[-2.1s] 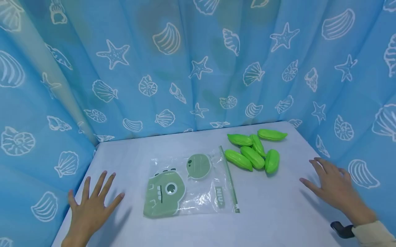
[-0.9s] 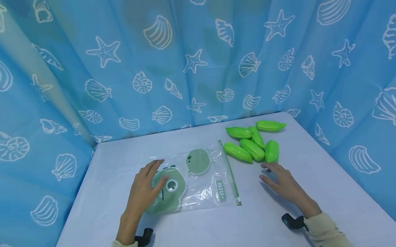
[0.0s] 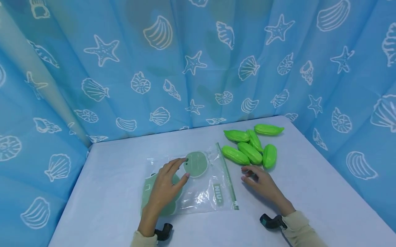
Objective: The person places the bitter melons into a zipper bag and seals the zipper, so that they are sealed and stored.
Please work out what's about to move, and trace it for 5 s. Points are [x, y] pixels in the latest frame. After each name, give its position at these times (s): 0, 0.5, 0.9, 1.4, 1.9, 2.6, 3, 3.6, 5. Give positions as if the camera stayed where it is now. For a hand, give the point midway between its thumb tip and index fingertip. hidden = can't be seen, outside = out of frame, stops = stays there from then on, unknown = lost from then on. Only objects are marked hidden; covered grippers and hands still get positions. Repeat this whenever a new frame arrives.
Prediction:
left hand: [192, 164] [205, 164] [215, 163] [216, 165] [223, 170] [236, 170] [229, 171] [225, 173] [215, 171]
right hand: [243, 171] [237, 171] [233, 170] [230, 171] stops

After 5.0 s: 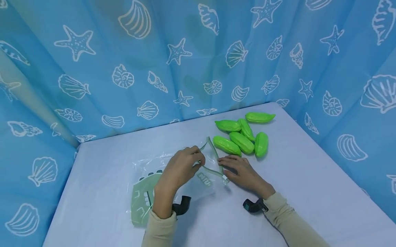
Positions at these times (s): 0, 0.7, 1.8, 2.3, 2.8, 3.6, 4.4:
clear zipper bag with green dinosaur print: [178, 184] [171, 180] stops
green bitter melon: [226, 145] [226, 145] [226, 144] [226, 140] [229, 145] [215, 147] [208, 154]
right hand: [223, 166] [234, 142] [231, 144] [231, 142] [234, 147] [219, 147] [209, 154]

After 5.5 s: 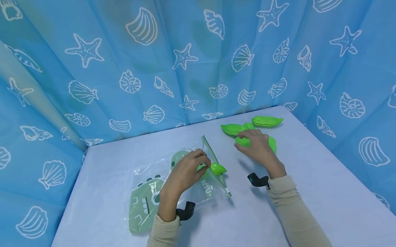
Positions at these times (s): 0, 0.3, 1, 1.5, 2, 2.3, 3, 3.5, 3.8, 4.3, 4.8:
green bitter melon: [245, 143] [245, 143] [246, 145] [247, 145] [243, 148] [240, 157] [234, 164] [234, 163] [231, 165] [227, 166] [222, 169]
right hand: [238, 140] [247, 139] [251, 143] [253, 145] [249, 148] [247, 156] [241, 163] [241, 162] [238, 164] [235, 165] [226, 168]

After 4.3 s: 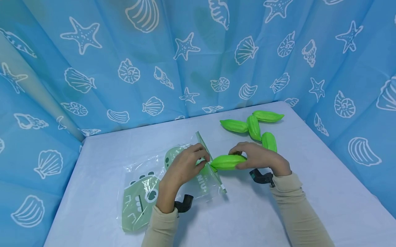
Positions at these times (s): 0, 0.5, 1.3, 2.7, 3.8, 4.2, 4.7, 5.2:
green bitter melon: [228, 162] [222, 165] [214, 166] [209, 167] stops
right hand: [234, 160] [226, 163] [213, 165] [220, 151] [257, 132] [267, 132] [270, 137] [269, 135]

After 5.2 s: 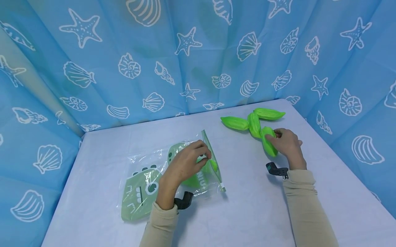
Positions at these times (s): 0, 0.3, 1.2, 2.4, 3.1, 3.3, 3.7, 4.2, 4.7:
green bitter melon: [269, 141] [269, 138] [245, 140] [233, 142] [221, 142] [218, 144] [212, 149] [210, 151] [207, 152]
right hand: [270, 133] [271, 129] [249, 130] [238, 130] [231, 135] [228, 138] [219, 146] [215, 149] [213, 150]

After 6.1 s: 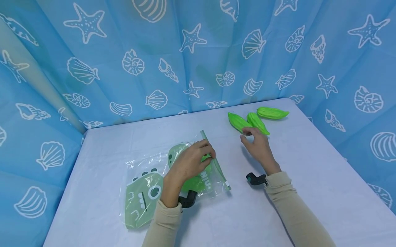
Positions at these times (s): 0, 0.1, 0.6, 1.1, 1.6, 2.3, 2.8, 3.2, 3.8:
green bitter melon: [257, 123] [257, 123] [256, 123] [260, 123] [262, 125] [264, 118] [250, 123] [239, 136] [229, 157]
right hand: [243, 133] [246, 132] [257, 128] [263, 127] [267, 126] [271, 120] [260, 121] [251, 131] [237, 149]

